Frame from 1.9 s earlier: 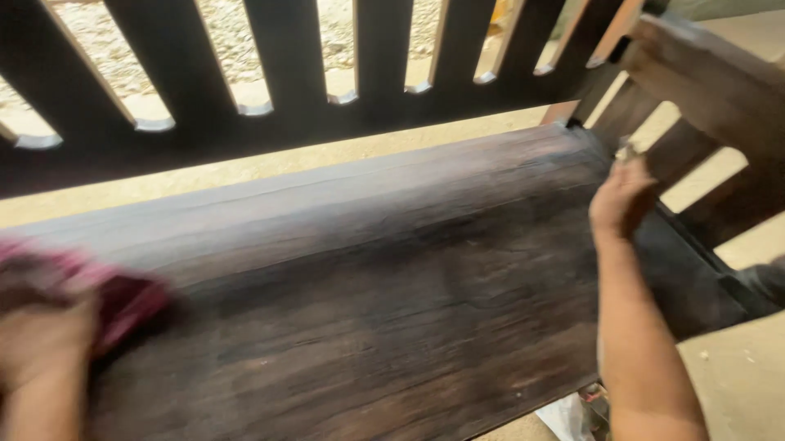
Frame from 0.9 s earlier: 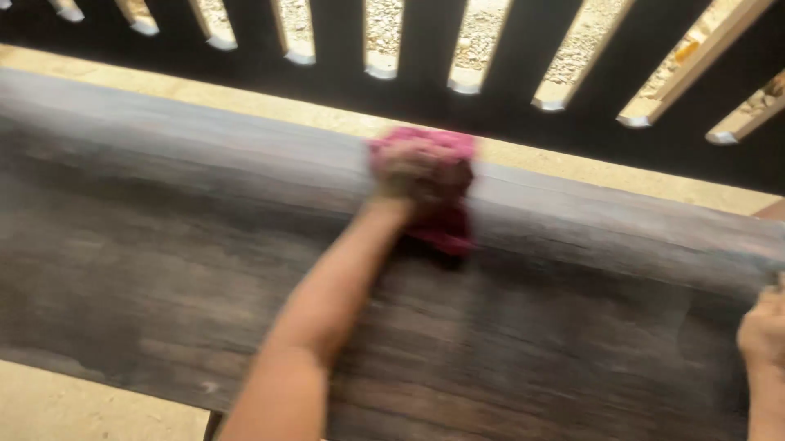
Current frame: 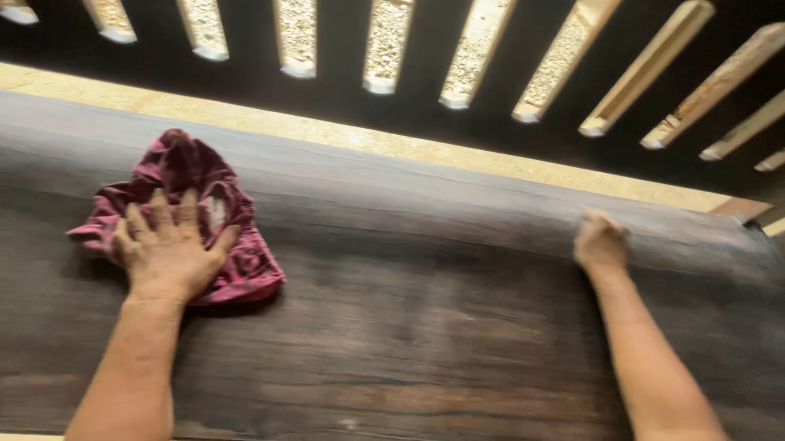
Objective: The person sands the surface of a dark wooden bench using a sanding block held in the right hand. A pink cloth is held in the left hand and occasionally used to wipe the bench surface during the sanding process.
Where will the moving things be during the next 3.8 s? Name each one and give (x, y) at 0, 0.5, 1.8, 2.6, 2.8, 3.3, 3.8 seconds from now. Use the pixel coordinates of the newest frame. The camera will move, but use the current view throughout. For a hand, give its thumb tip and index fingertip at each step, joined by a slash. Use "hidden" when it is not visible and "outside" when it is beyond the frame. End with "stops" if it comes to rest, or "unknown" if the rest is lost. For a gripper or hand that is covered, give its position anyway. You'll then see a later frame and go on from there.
pink cloth: (186, 223) (205, 217) (183, 221) (174, 217) (171, 218) (170, 220) (180, 219)
small gray sanding block: (596, 220) (338, 159) (343, 169) (362, 168) (279, 146) (494, 172) (348, 162)
left hand: (236, 229)/(187, 188) (252, 225)/(207, 182) (224, 230)/(184, 183) (218, 224)/(174, 178) (214, 230)/(174, 182) (219, 236)/(179, 188) (224, 238)/(188, 192)
right hand: (567, 217)/(566, 215) (360, 164)/(346, 154) (355, 174)/(335, 162) (374, 169)/(356, 159) (297, 153)/(279, 145) (487, 178)/(481, 165) (362, 169)/(347, 154)

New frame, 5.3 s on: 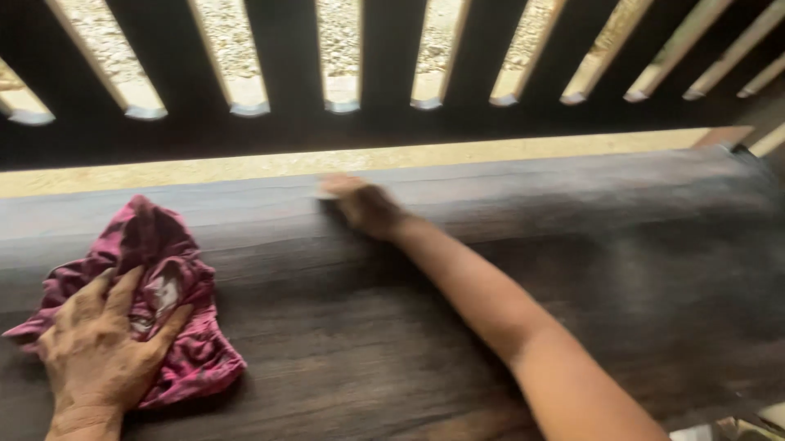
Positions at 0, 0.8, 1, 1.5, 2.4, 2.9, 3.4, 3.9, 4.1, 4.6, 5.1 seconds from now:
pink cloth: (137, 306) (216, 263) (215, 267) (224, 262) (230, 269) (282, 255) (553, 253) (125, 307) (118, 305) (144, 311) (139, 300)
small gray sanding block: (334, 191) (465, 201) (566, 181) (357, 199) (362, 209) (611, 164) (635, 158) (513, 205) (426, 249) (574, 230) (425, 243)
left hand: (190, 318)/(139, 273) (264, 258)/(201, 235) (268, 261)/(203, 236) (278, 263)/(220, 229) (280, 268)/(224, 229) (318, 239)/(263, 239) (557, 274)/(558, 219) (172, 291)/(89, 292) (166, 288)/(86, 292) (197, 291)/(125, 276) (203, 288)/(139, 278)
right hand: (344, 197)/(330, 186) (471, 202)/(457, 194) (560, 189)/(550, 179) (376, 203)/(357, 194) (381, 208)/(360, 197) (618, 168)/(610, 161) (629, 162)/(620, 150) (512, 204)/(502, 195) (459, 245)/(435, 237) (583, 242)/(563, 228) (444, 250)/(421, 243)

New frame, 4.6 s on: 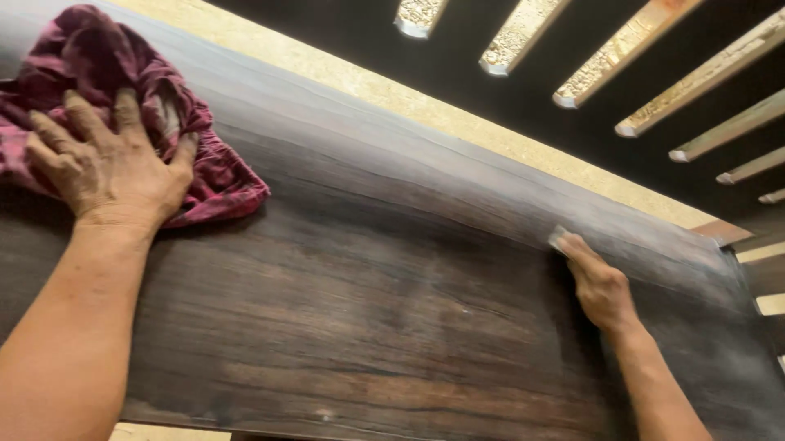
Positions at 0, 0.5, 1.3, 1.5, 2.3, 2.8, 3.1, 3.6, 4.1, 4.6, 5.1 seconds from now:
pink cloth: (123, 129) (121, 115) (246, 172) (264, 180) (341, 191) (504, 258) (533, 250) (531, 252) (540, 235) (573, 222) (581, 215)
small gray sanding block: (564, 241) (429, 192) (487, 189) (602, 242) (587, 239) (552, 210) (708, 239) (682, 239) (650, 234) (642, 236) (662, 226)
left hand: (187, 135)/(115, 83) (193, 137)/(129, 94) unknown
right hand: (566, 255)/(555, 235) (444, 207)/(425, 191) (491, 202)/(479, 185) (586, 236)/(582, 224) (578, 243)/(572, 225) (539, 222)/(536, 198) (689, 231)/(675, 229) (655, 231)/(654, 219) (655, 226)/(651, 214) (648, 232)/(658, 213) (681, 223)/(677, 215)

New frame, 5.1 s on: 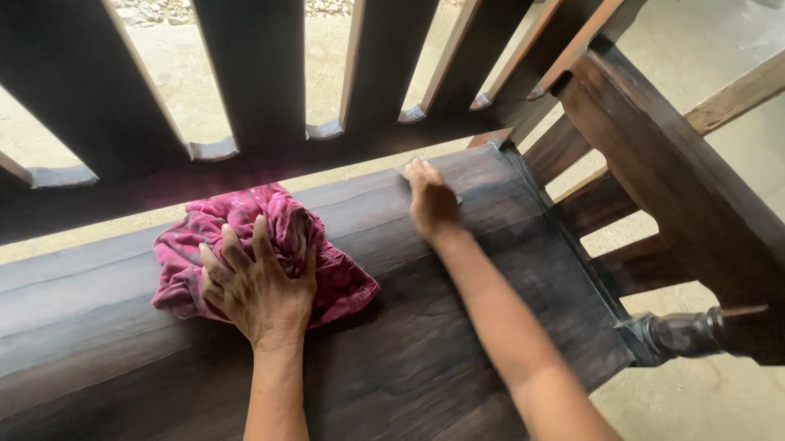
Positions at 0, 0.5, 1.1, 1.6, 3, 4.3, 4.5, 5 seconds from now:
pink cloth: (260, 257) (261, 253) (267, 259) (267, 257) (264, 253) (132, 315) (115, 331) (109, 336)
small gray sanding block: (424, 179) (453, 168) (488, 159) (481, 159) (447, 173) (324, 238) (442, 209) (351, 251)
left hand: (316, 246)/(262, 220) (316, 243)/(263, 219) (316, 240)/(263, 217) (316, 242)/(261, 218) (321, 239)/(267, 218) (175, 352)/(147, 284) (165, 352)/(132, 285) (164, 351)/(115, 296)
right hand: (436, 168)/(431, 160) (454, 172)/(449, 160) (477, 163)/(472, 158) (465, 166)/(456, 163) (447, 178)/(442, 164) (333, 253)/(319, 241) (416, 209)/(409, 198) (358, 253)/(345, 254)

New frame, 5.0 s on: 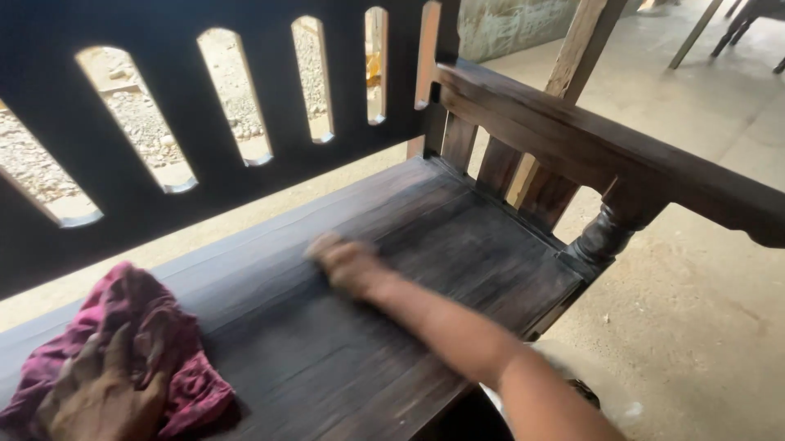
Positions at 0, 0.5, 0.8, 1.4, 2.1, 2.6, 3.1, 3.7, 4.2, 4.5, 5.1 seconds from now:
pink cloth: (123, 358) (117, 370) (116, 370) (120, 382) (145, 370) (150, 349) (75, 414) (74, 413) (94, 412) (91, 411) (96, 406)
small gray sanding block: (326, 251) (361, 239) (428, 186) (413, 183) (423, 182) (278, 239) (349, 215) (435, 183) (368, 220) (404, 203) (287, 284)
left hand: (172, 366)/(125, 323) (155, 346)/(73, 349) (160, 351)/(76, 355) (168, 359)/(89, 364) (189, 350)/(111, 336) (188, 352)/(141, 318) (139, 393)/(63, 370) (117, 420)/(79, 390) (115, 422)/(55, 409) (118, 419)/(66, 408) unknown
right hand: (333, 251)/(322, 256) (354, 236)/(347, 225) (418, 195)/(414, 197) (400, 192)/(395, 192) (422, 195)/(413, 185) (279, 238)/(274, 232) (340, 210)/(337, 216) (419, 189)/(415, 186) (376, 225)/(365, 219) (410, 205)/(403, 201) (307, 285)/(285, 272)

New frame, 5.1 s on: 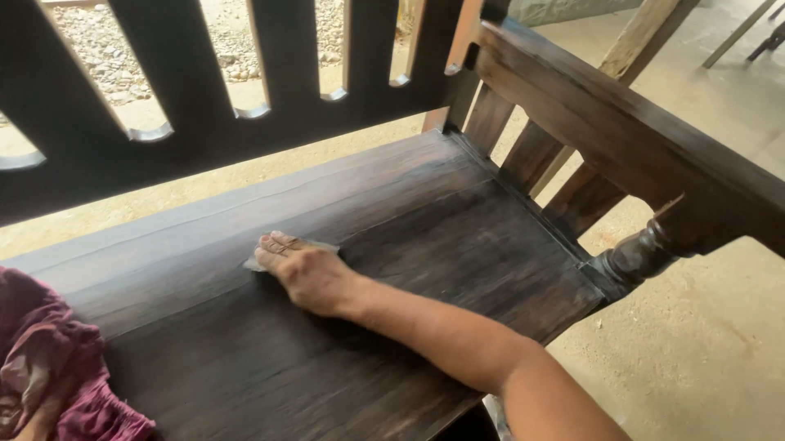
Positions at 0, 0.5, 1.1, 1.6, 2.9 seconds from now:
pink cloth: (53, 360) (59, 355) (57, 353) (50, 360) (19, 357)
small gray sanding block: (280, 255) (425, 193) (407, 177) (442, 171) (458, 155)
right hand: (301, 258)/(279, 241) (425, 197)/(420, 193) (414, 176)/(411, 174) (430, 172)/(427, 171) (443, 159)/(438, 153)

